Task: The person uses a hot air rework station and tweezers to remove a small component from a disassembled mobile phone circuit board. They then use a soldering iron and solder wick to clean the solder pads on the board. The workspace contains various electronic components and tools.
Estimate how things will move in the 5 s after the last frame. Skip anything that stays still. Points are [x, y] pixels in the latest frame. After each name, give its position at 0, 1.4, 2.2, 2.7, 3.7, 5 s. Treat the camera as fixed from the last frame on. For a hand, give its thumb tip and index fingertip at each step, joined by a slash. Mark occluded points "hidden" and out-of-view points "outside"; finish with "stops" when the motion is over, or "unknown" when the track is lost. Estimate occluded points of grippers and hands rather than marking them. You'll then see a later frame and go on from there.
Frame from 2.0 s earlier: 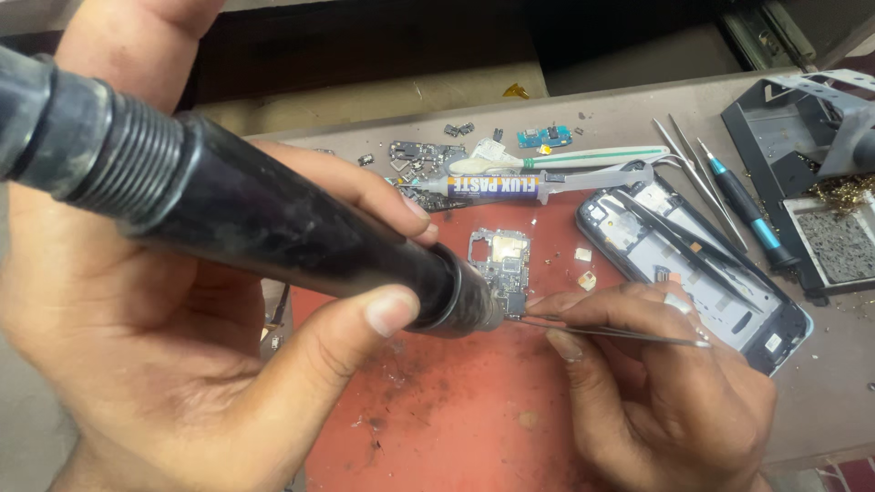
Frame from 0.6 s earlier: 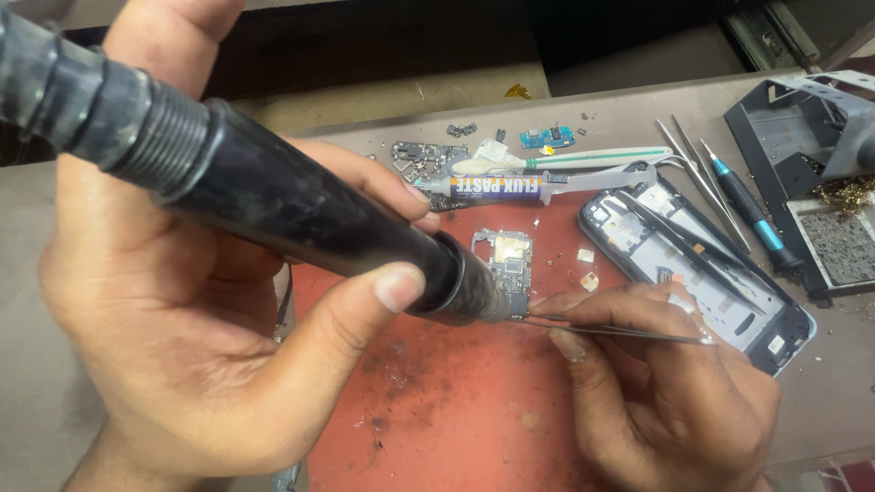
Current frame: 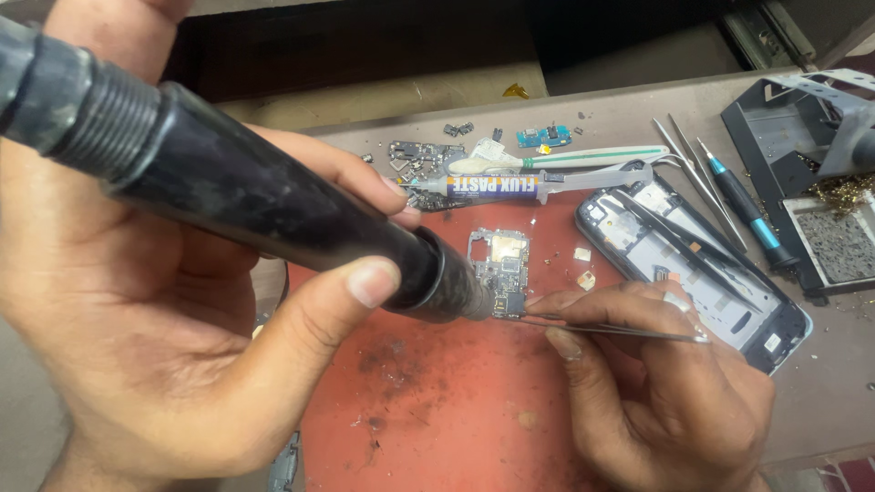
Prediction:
straight metal tweezers: [612, 329] [614, 327] [615, 327] [615, 330] [618, 330] [623, 302]
left hand: [379, 233]/outside [380, 249]/outside [376, 245]/outside [376, 243]/outside [382, 245]/[163, 6] [350, 232]/[141, 17]
right hand: [551, 319]/[575, 294] [553, 316]/[579, 295] [555, 318]/[577, 293] [554, 322]/[580, 297] [558, 321]/[582, 296] [579, 313]/[592, 279]

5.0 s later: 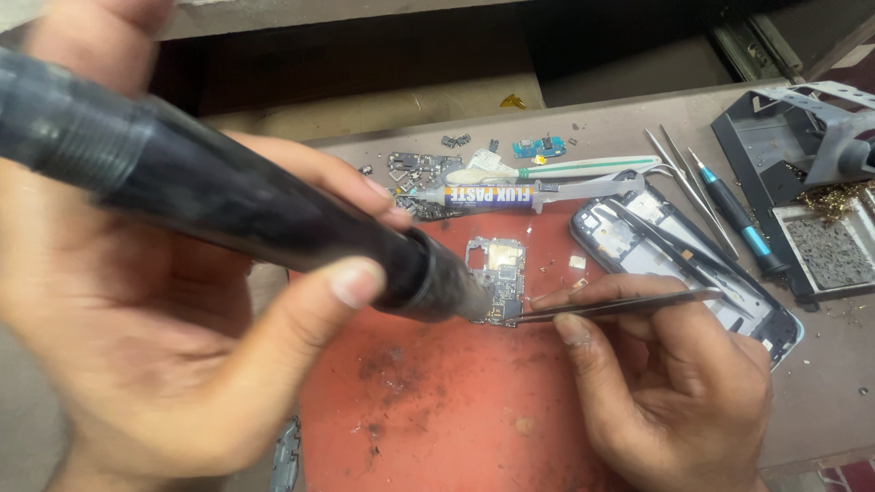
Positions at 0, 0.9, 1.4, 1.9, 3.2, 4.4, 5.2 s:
black hot air gun handpiece: [246, 202] [193, 157] [163, 156] [170, 158] [175, 160] [178, 188] [229, 159]
straight metal tweezers: [615, 306] [615, 308] [619, 307] [617, 309] [617, 316] [661, 309] [770, 254]
left hand: [346, 236]/[147, 33] [241, 161]/[209, 119] [197, 187]/[174, 135] [219, 171]/[173, 132] [230, 153]/[169, 122] [283, 188]/[73, 42] [344, 173]/outside
right hand: [572, 317]/[584, 284] [573, 318]/[582, 285] [577, 319]/[588, 287] [576, 318]/[584, 286] [570, 323]/[581, 293] [603, 304]/[634, 273] [699, 260]/[733, 228]

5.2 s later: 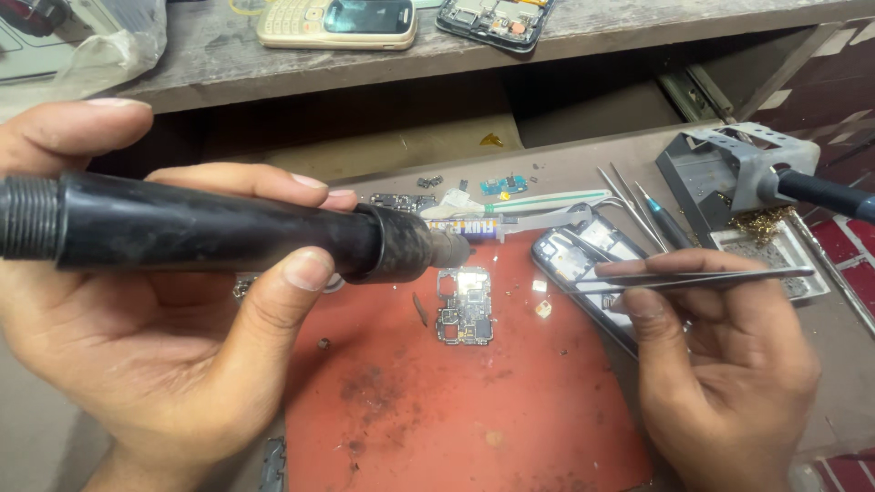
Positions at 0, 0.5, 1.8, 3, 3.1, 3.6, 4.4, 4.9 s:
black hot air gun handpiece: [226, 230] [252, 225] [206, 250] [209, 266] stops
straight metal tweezers: [694, 280] [647, 269] [539, 298] [569, 293] [570, 290] [572, 293] [568, 280] [567, 277]
small metal shield cover: [543, 309] [543, 309] [455, 316] [472, 304] stops
left hand: [317, 234]/[125, 112] [338, 243]/[165, 112] [298, 264]/[107, 150] [294, 273]/[134, 152] [294, 272]/[137, 154] [294, 270]/[129, 151] [294, 270]/[119, 144] [294, 269]/[118, 147]
right hand: [639, 288]/[663, 259] [620, 293]/[623, 262] [503, 306]/[506, 283] [535, 297]/[548, 276] [531, 294]/[544, 272] [539, 298]/[552, 277] [546, 290]/[556, 271] [543, 288]/[552, 268]

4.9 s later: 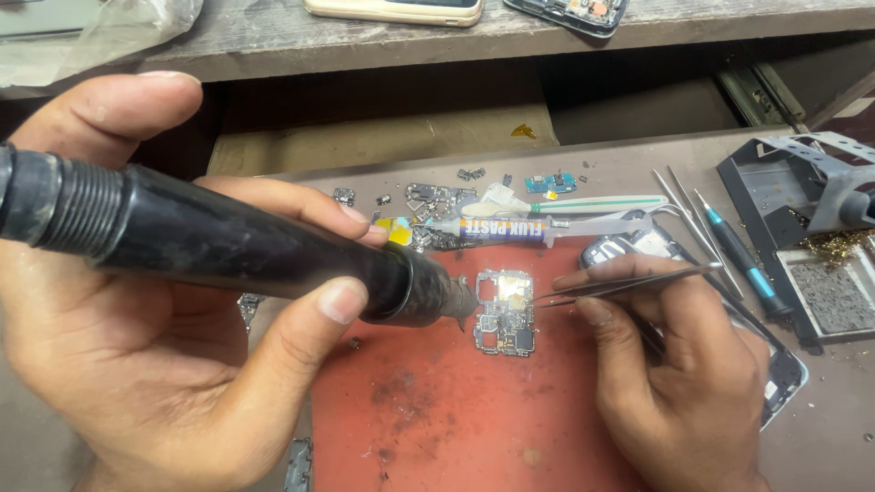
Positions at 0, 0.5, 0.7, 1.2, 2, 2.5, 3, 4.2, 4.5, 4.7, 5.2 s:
black hot air gun handpiece: [250, 246] [250, 245] [243, 245] [246, 246] [243, 243] [274, 253] stops
straight metal tweezers: [625, 284] [624, 288] [623, 287] [621, 286] [642, 290] [692, 309] [668, 314] [666, 310] [678, 315] [671, 317] [668, 320]
small metal shield cover: [515, 302] [515, 302] [515, 302] [515, 300] [564, 347] [563, 339] stops
left hand: [344, 258]/[161, 105] [345, 256]/[160, 94] [343, 253]/[158, 86] [347, 255]/[166, 98] [347, 255]/[161, 88] [367, 267]/[186, 113] stops
right hand: [596, 294]/[609, 274] [594, 298]/[609, 281] [595, 298]/[608, 285] [588, 295]/[603, 281] [627, 319]/[629, 269] [653, 322]/[671, 288] [634, 320]/[642, 299] [630, 321]/[646, 294] [631, 326]/[648, 297] [626, 323]/[649, 292] [624, 331]/[637, 304]

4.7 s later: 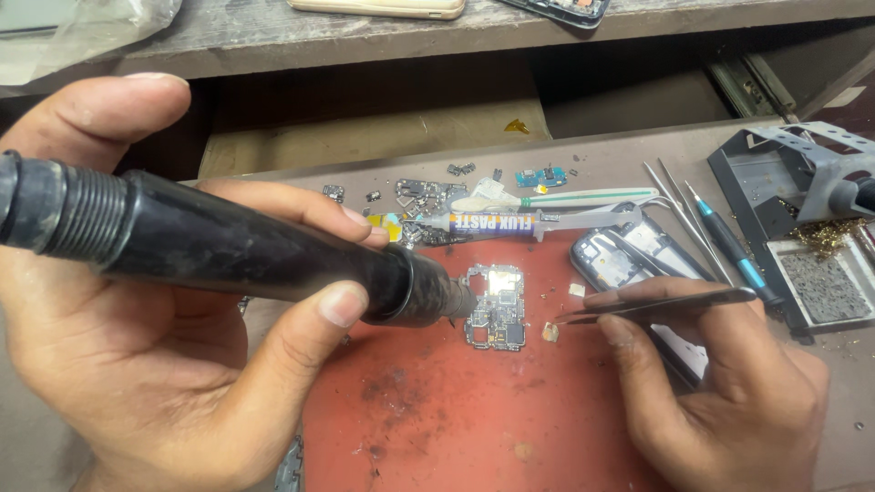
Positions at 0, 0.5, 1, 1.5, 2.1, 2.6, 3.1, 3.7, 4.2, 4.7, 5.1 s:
black hot air gun handpiece: [250, 246] [249, 245] [250, 247] [246, 247] [247, 246] [233, 244] [186, 228] [208, 231] [215, 234] [221, 234] [207, 231]
straight metal tweezers: [658, 307] [654, 311] [662, 308] [673, 312] [661, 315] [662, 309] [605, 281] [564, 282] [571, 283] [572, 288] [578, 294]
small metal shield cover: [550, 332] [550, 332] [555, 328] [545, 331] [545, 331] [547, 332] [496, 315] [475, 317] stops
left hand: [345, 261]/[158, 105] [341, 260]/[152, 103] [342, 261]/[142, 107] [342, 261]/[142, 96] [345, 261]/[148, 99] [333, 257]/[141, 92] [300, 248]/[139, 114] [310, 249]/[106, 80] [321, 249]/[107, 70] [325, 252]/[94, 58] [316, 245]/[107, 70]
right hand: [614, 315]/[635, 284] [611, 323]/[624, 296] [614, 312]/[641, 299] [617, 315]/[639, 296] [622, 326]/[634, 292] [620, 321]/[634, 291] [571, 293]/[583, 262] [540, 293]/[548, 270] [541, 296]/[555, 272] [540, 305]/[554, 276] [539, 305]/[553, 276]

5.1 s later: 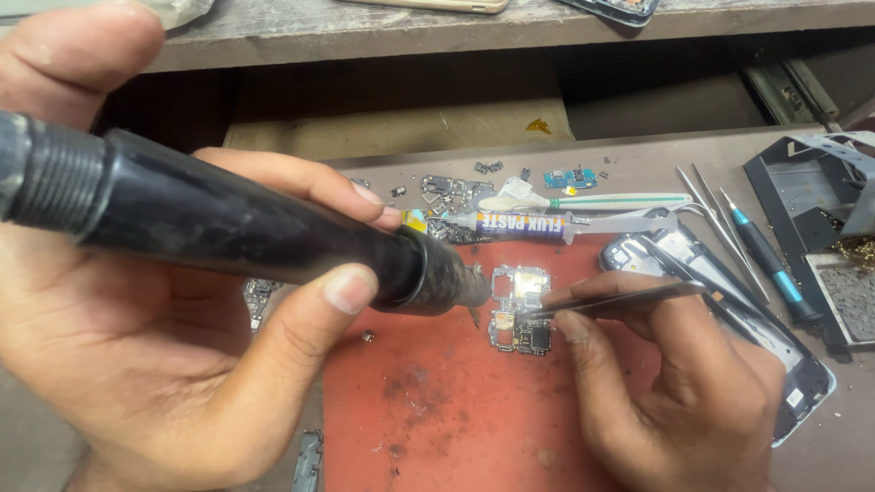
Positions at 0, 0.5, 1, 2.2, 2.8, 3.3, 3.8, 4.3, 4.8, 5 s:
straight metal tweezers: [614, 302] [597, 318] [594, 317] [593, 320] [598, 314] [602, 316] [603, 317] [625, 315] [615, 314] [615, 315]
left hand: [355, 242]/[157, 57] [361, 246]/[157, 62] [362, 249]/[157, 60] [371, 255]/[147, 57] [351, 238]/[140, 55] [351, 242]/[144, 56] [353, 247]/[150, 62] [357, 251]/[164, 79] [364, 246]/[166, 68] [363, 252]/[152, 67]
right hand: [572, 311]/[589, 282] [558, 326]/[566, 302] [552, 330]/[561, 305] [550, 329]/[560, 309] [555, 322]/[565, 290] [550, 324]/[559, 293] [553, 326]/[557, 296] [575, 316]/[592, 289] [574, 321]/[588, 293] [572, 323]/[583, 295]

